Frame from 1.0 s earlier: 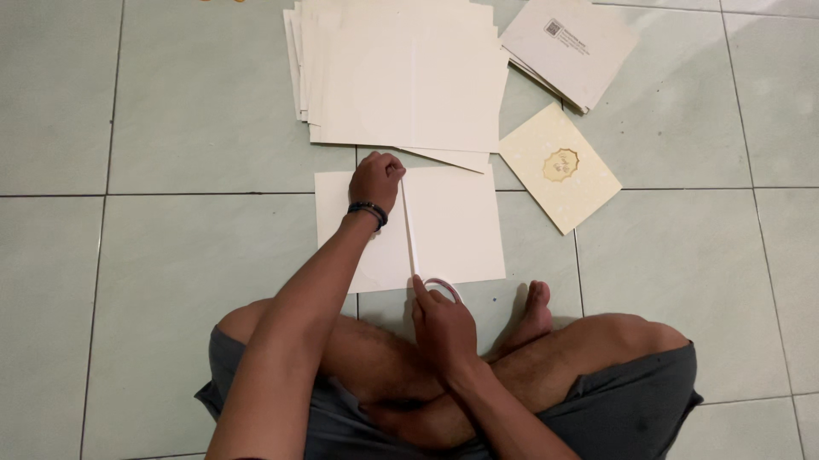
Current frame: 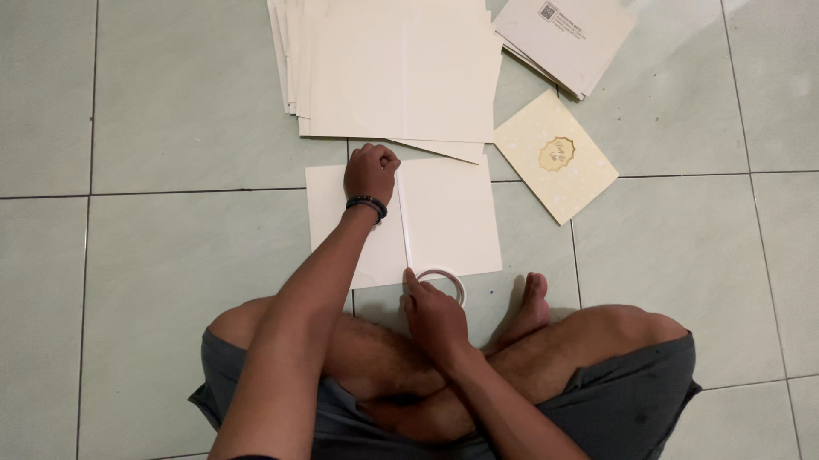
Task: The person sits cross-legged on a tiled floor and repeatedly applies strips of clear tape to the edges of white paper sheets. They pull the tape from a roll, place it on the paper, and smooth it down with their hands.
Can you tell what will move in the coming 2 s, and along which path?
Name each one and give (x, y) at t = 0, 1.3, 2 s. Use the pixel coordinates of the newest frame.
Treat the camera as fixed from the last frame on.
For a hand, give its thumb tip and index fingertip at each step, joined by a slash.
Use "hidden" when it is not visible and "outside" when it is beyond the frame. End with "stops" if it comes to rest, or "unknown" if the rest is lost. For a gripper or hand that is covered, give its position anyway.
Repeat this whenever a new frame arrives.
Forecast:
left hand: (397, 164)/(394, 167) (398, 164)/(393, 166) (410, 222)/(401, 187)

